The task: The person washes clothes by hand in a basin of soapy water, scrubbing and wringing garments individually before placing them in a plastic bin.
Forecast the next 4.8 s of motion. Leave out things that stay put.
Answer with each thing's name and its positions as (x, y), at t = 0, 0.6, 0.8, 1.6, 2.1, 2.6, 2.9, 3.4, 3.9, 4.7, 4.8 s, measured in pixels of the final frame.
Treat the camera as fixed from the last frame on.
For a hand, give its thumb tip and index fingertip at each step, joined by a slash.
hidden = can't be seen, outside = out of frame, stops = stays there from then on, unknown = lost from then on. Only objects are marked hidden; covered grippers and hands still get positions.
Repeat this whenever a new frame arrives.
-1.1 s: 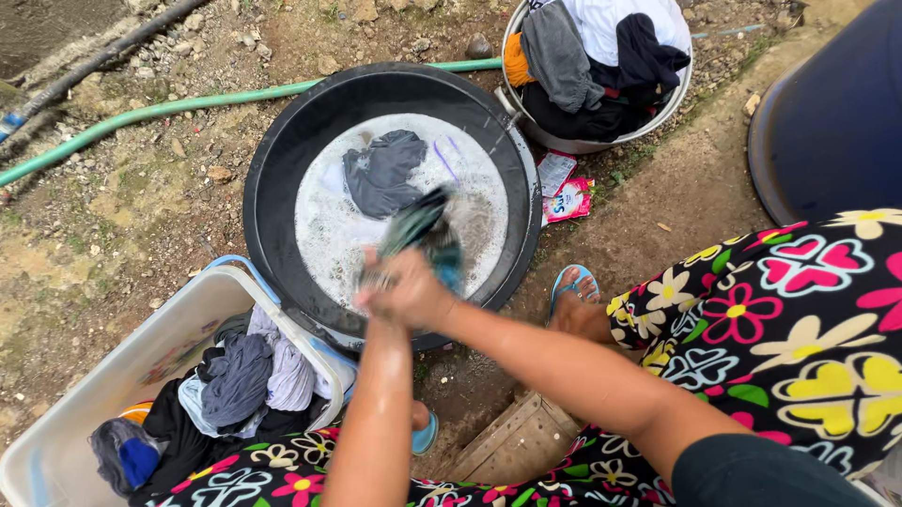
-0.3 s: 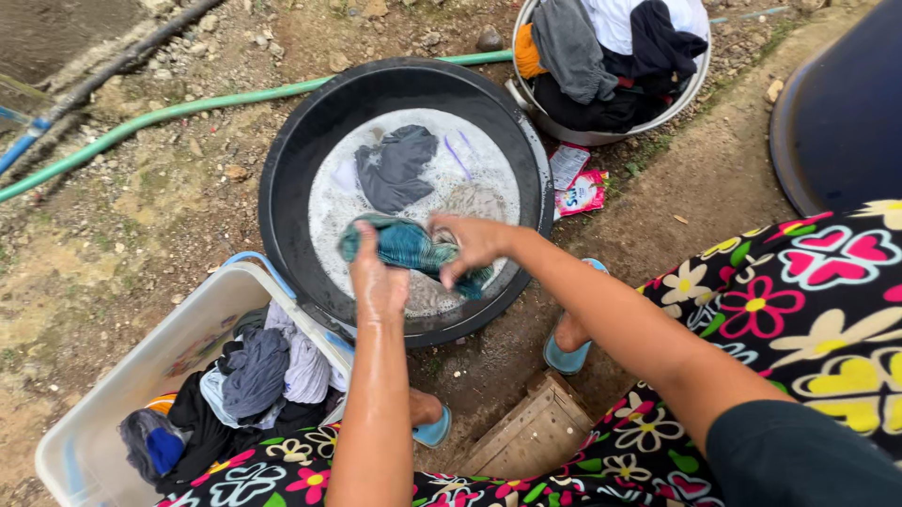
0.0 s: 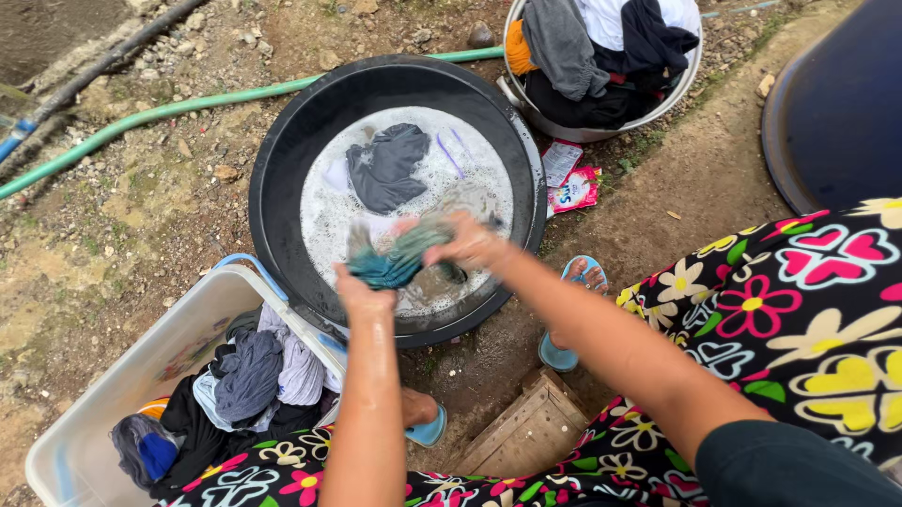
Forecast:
teal striped garment: (399, 255) (422, 271) (433, 254) (414, 263) (444, 267) (386, 250) (424, 265) (426, 251) (412, 231) (408, 266) (438, 267)
left hand: (334, 255)/(358, 231) (375, 238)/(406, 232) (406, 226)/(423, 229) (389, 247)/(408, 239) (437, 239)/(442, 246) (344, 243)/(369, 230) (394, 250)/(424, 243) (404, 238)/(412, 245) (389, 226)/(385, 214) (401, 248)/(427, 250) (429, 242)/(440, 259)
right hand: (422, 265)/(409, 233) (398, 234)/(400, 228) (412, 211)/(416, 212) (378, 299)/(398, 301) (409, 198)/(439, 220) (413, 264)/(401, 243) (382, 252)/(386, 255) (400, 201)/(416, 187) (452, 243)/(452, 219) (386, 274)/(406, 261) (420, 210)/(446, 206)

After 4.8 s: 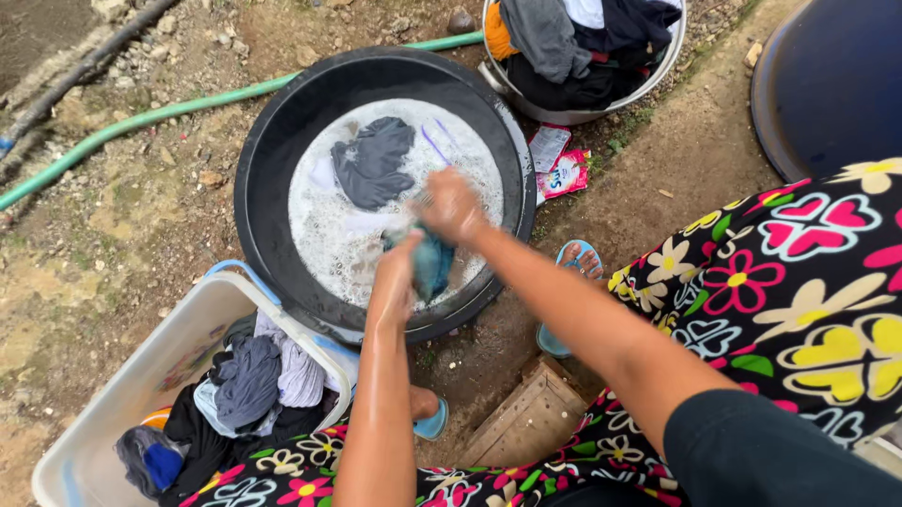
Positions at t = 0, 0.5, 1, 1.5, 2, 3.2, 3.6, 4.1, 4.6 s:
teal striped garment: (428, 261) (394, 230) (425, 268) (437, 267) (370, 228) (422, 274) (433, 283) (391, 264) (407, 233)
left hand: (417, 236)/(431, 252) (366, 205)/(370, 199) (375, 249)/(401, 237) (413, 226)/(410, 239) (292, 223)/(327, 208) (404, 287)/(382, 290) (432, 295)/(419, 290) (451, 278)/(410, 251) (393, 245)/(372, 227)
right hand: (406, 204)/(433, 198) (428, 260)/(435, 230) (380, 286)/(376, 278) (398, 217)/(416, 209) (432, 225)/(419, 198) (441, 236)/(441, 225) (470, 307)/(463, 292) (329, 256)/(341, 258) (451, 190)/(451, 206)

